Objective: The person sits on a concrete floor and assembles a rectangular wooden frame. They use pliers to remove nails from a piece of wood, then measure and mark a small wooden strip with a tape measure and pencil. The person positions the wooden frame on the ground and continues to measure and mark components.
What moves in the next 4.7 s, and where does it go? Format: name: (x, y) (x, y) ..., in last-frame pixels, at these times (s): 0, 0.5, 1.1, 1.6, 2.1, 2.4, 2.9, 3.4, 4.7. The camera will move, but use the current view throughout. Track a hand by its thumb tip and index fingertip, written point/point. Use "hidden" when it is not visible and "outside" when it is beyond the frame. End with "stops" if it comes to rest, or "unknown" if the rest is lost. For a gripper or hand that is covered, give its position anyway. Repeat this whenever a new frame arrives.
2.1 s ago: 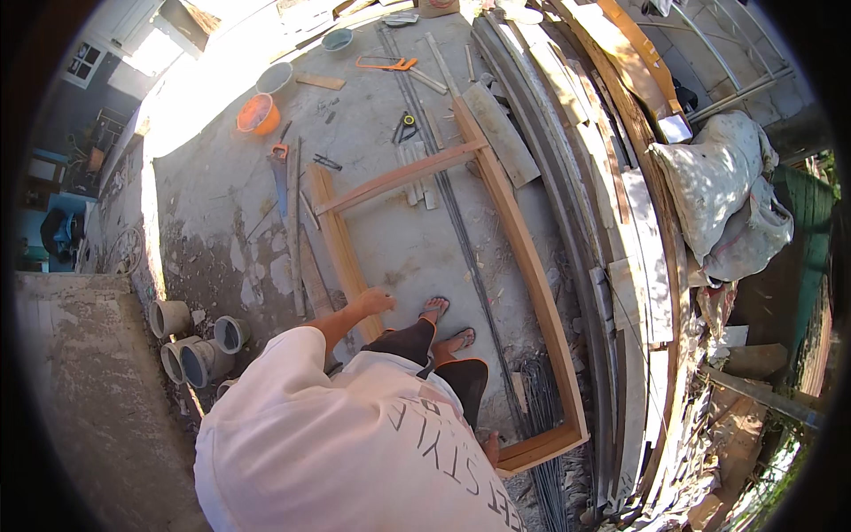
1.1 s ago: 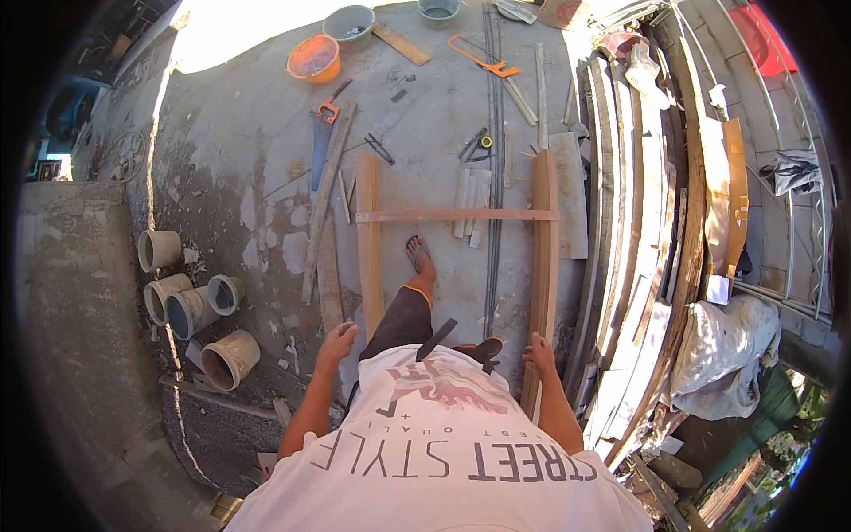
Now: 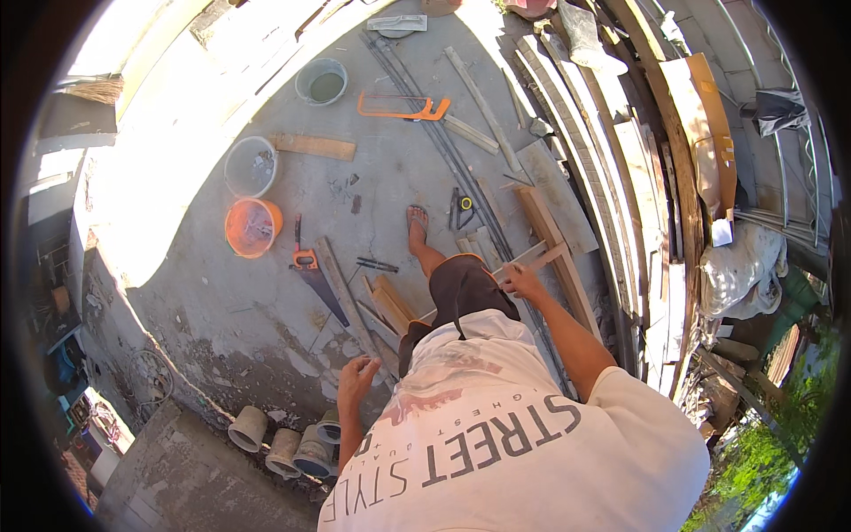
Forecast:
left hand: (377, 363)/(372, 361) (324, 263)/(324, 258) (360, 130)/(361, 129) (408, 153)/(407, 149) (431, 166)/(429, 157) (453, 230)/(456, 226) (443, 302)/(459, 325) (449, 309)/(453, 310) (450, 307)/(453, 309)
right hand: (504, 266)/(505, 270) (504, 266)/(496, 275) (329, 296)/(320, 292) (290, 268)/(287, 253) (277, 210)/(274, 196) (311, 243)/(306, 235) (378, 290)/(366, 303) (373, 288)/(368, 294) (375, 288)/(371, 296)

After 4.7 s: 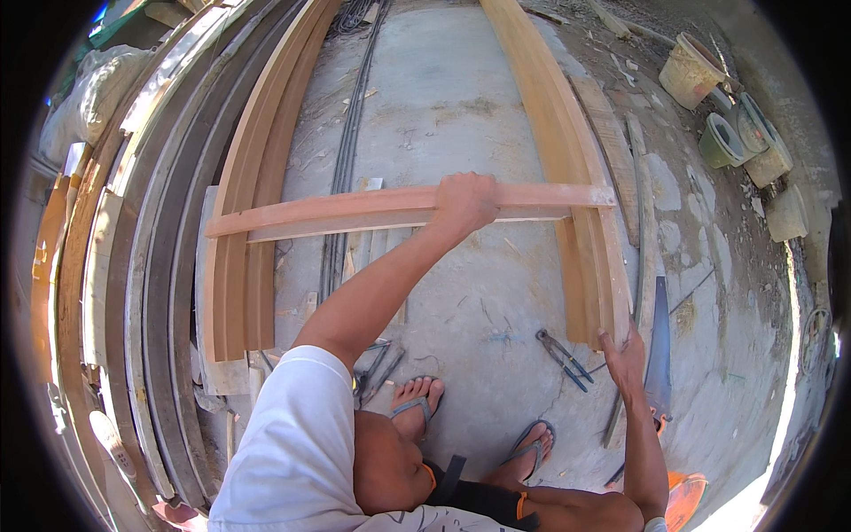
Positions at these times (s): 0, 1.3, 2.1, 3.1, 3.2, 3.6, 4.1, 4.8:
yellow and black tape measure: (355, 384) (355, 384) (348, 378) (470, 348) (473, 347) (463, 352) stops
short pale wooden strip: (308, 343) (308, 343) (308, 343) (308, 343) (308, 343) (308, 343) (310, 340) (480, 352)
left hand: (485, 205)/(481, 197) (460, 183)/(458, 161) (361, 411)/(349, 378) (470, 370)/(481, 346) (472, 370)/(481, 346) (322, 393)/(302, 382) (308, 384)/(322, 386) (423, 375)/(441, 387)
right hand: (603, 332)/(615, 317) (575, 448)/(576, 444) (601, 441)/(598, 440) (560, 383)/(559, 369) (555, 376)/(554, 363) (540, 408)/(540, 395) (531, 377)/(532, 363) (532, 317)/(514, 322)

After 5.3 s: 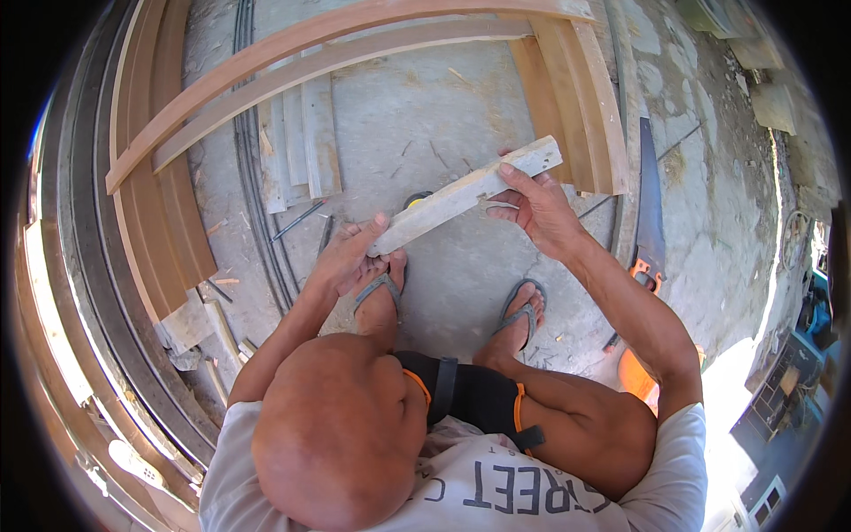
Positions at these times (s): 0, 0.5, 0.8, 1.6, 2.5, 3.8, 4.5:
short pale wooden strip: (464, 196) (472, 199) (483, 198) (410, 175) (353, 150) (321, 163) (335, 165)
blue-handled pliers: (544, 202) (544, 202) (545, 202) (546, 203) (497, 213) (383, 207) (391, 219)
left hand: (379, 217)/(395, 236) (421, 270)/(428, 245) (431, 278)/(433, 238) (401, 208)/(405, 195) (336, 152)/(332, 117) (241, 166)/(255, 145) (274, 181)/(281, 161)
right hand: (506, 166)/(497, 156) (485, 195)/(475, 169) (497, 193)/(477, 181) (551, 249)/(561, 228) (513, 249)/(503, 242) (406, 240)/(405, 230) (413, 244)/(405, 251)

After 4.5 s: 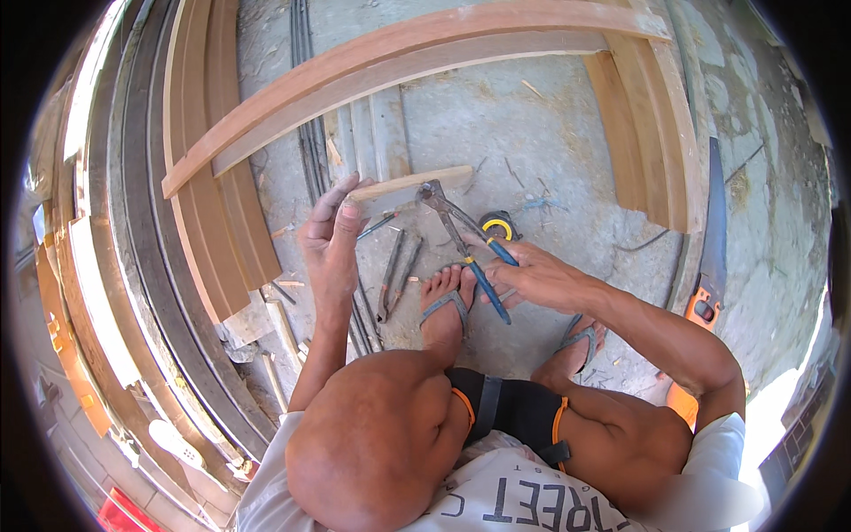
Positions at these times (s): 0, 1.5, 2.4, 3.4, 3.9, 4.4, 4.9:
short pale wooden strip: (410, 185) (423, 181) (413, 182) (392, 187) (400, 189) (391, 180) (397, 182)
blue-handled pliers: (465, 242) (488, 235) (480, 242) (458, 238) (462, 247) (450, 210) (454, 211)
left hand: (346, 202)/(352, 178) (383, 191)/(387, 175) (358, 197)/(368, 178) (330, 203)/(344, 187) (337, 209)/(351, 193) (317, 188)/(332, 174) (323, 189)/(335, 175)
right hand: (487, 271)/(478, 276) (506, 262)/(492, 226) (502, 258)/(475, 234) (469, 254)/(459, 244) (477, 254)/(463, 246) (470, 239)/(460, 215) (485, 237)/(463, 208)

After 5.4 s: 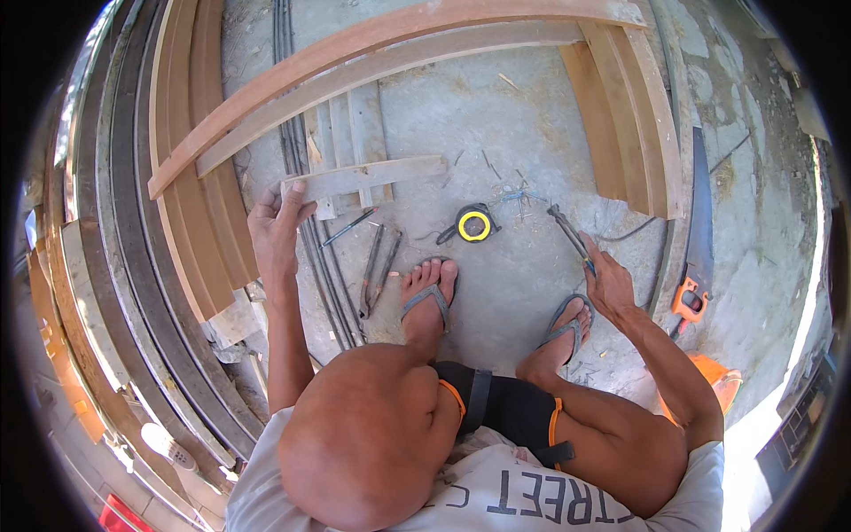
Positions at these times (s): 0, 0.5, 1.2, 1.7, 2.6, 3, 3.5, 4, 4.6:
yellow and black tape measure: (473, 225) (473, 225) (473, 225) (474, 226) (503, 257) (504, 269) (526, 249) (494, 254) (461, 241)
short pale wooden strip: (366, 176) (484, 199) (462, 210) (439, 194) (411, 220) (411, 233) (413, 232) (416, 226) (409, 225)
blue-handled pliers: (572, 237) (588, 254) (611, 278) stops
left hand: (295, 181)/(298, 176) (385, 253)/(393, 240) (406, 256)/(421, 260) (388, 222)/(411, 239) (377, 268)/(362, 242) (383, 279)/(357, 256) (381, 271)/(372, 262) (377, 266)/(372, 257) (367, 263)/(378, 270)
right hand: (585, 270)/(585, 235) (549, 198)/(536, 185) (512, 162)/(519, 160) (494, 247)/(470, 207) (505, 272)/(506, 246) (506, 277)/(507, 256) (529, 268)/(538, 246) (495, 266)/(503, 248) (468, 248)/(443, 198)

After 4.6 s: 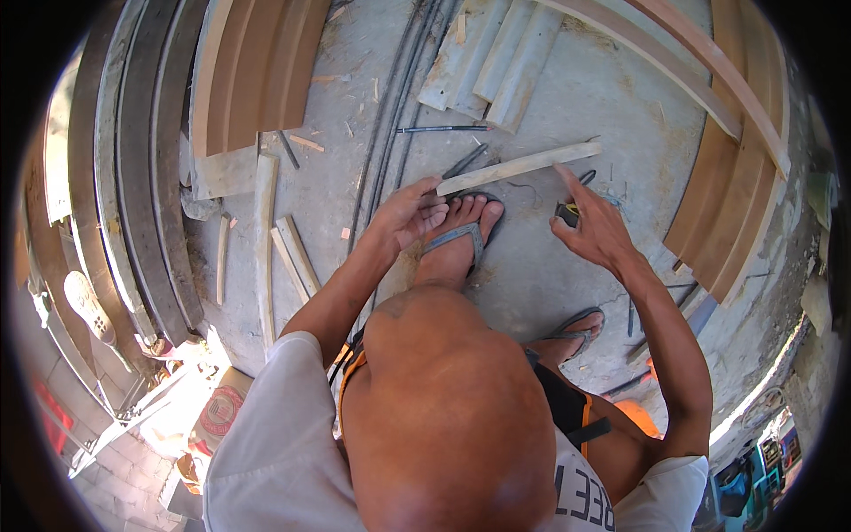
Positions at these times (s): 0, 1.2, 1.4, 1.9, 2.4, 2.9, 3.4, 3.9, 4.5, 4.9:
yellow and black tape measure: (569, 215) (498, 224) (493, 234) (599, 131) (597, 138) (595, 148) (594, 158) (591, 165) (597, 167) (608, 168)
short pale wooden strip: (519, 166) (507, 151) (507, 151) (505, 153) (511, 154) (506, 158) (504, 167) (505, 179) (509, 179) (512, 180)
left hand: (434, 175)/(438, 188) (472, 221)/(479, 213) (476, 238)/(478, 226) (427, 175)/(426, 177) (437, 170)/(431, 165) (439, 184)/(430, 169) (437, 192)/(431, 174) (434, 189)/(433, 180) (433, 185)/(433, 186) (433, 187)/(431, 188)
right hand: (558, 222)/(561, 164) (490, 234)/(497, 191) (484, 248)/(485, 213) (594, 128)/(594, 121) (593, 131)/(591, 122) (591, 146)/(593, 139) (589, 155)/(592, 149) (586, 160)/(590, 155) (591, 165)/(599, 150) (604, 164)/(613, 143)

